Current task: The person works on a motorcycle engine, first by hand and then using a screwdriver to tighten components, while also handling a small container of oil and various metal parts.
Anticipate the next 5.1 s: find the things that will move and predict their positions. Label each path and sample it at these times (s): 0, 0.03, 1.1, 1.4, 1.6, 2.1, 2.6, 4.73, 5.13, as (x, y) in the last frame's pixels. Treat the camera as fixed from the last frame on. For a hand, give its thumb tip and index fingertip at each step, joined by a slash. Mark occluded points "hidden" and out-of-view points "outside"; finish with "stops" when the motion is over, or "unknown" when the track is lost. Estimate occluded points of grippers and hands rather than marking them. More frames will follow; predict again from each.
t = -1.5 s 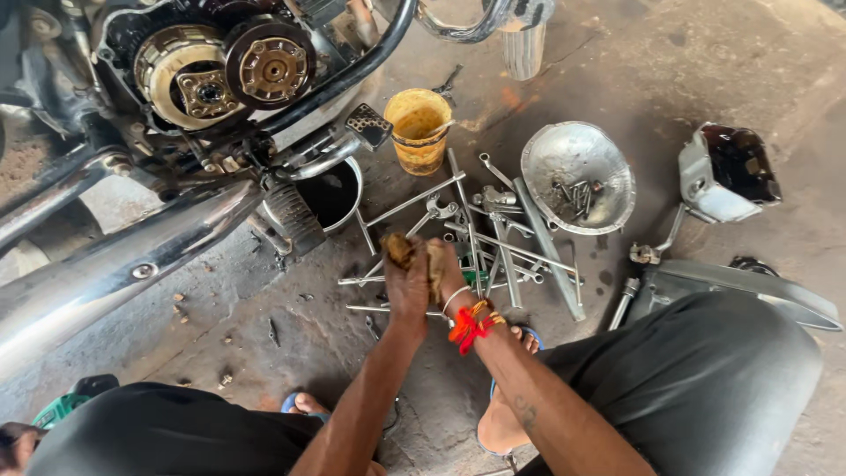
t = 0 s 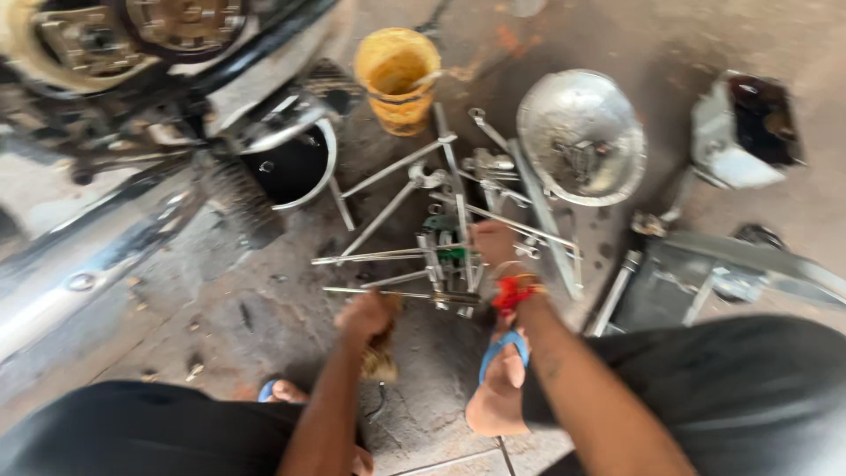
yellow-brown rag: (379, 352) (378, 357) (402, 357) stops
long steel T-handle socket wrench: (403, 253) (400, 253) (484, 187) (629, 146) (670, 179) (665, 185) (655, 192) hidden (524, 186)
left hand: (395, 300)/(374, 295) (394, 307)/(377, 304) (414, 308)/(402, 296) (408, 291)/(400, 283) (406, 267)/(406, 263) (451, 240)/(459, 233) (480, 244)/(481, 241) (492, 206)/(487, 210) (211, 73)/(253, 76)
right hand: (465, 225)/(466, 227) (471, 228)/(472, 230) (528, 131)/(533, 133) (659, 111)/(677, 105) (745, 140)/(742, 157) (730, 140)/(741, 152) (711, 153)/(727, 163) unknown

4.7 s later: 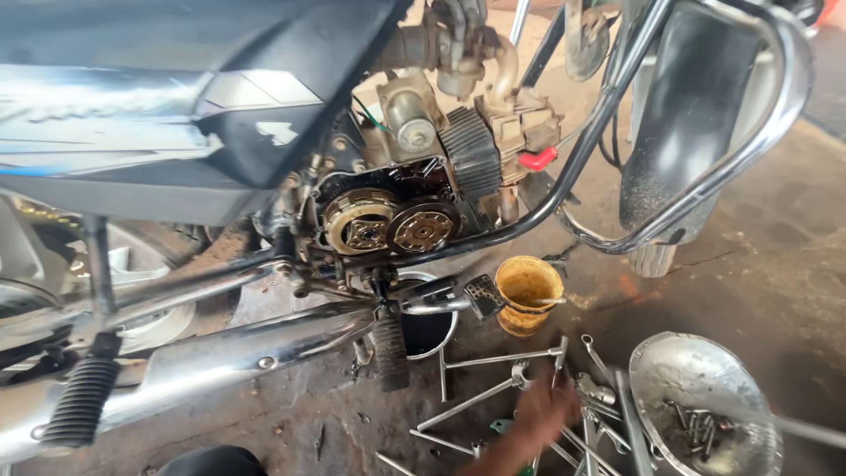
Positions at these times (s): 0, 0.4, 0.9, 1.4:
long steel T-handle socket wrench: hidden (598, 374) (531, 390) (491, 387)
left hand: (571, 384)/(565, 386) (441, 261)/(458, 267) (392, 258)/(409, 266) (407, 258)/(429, 268)

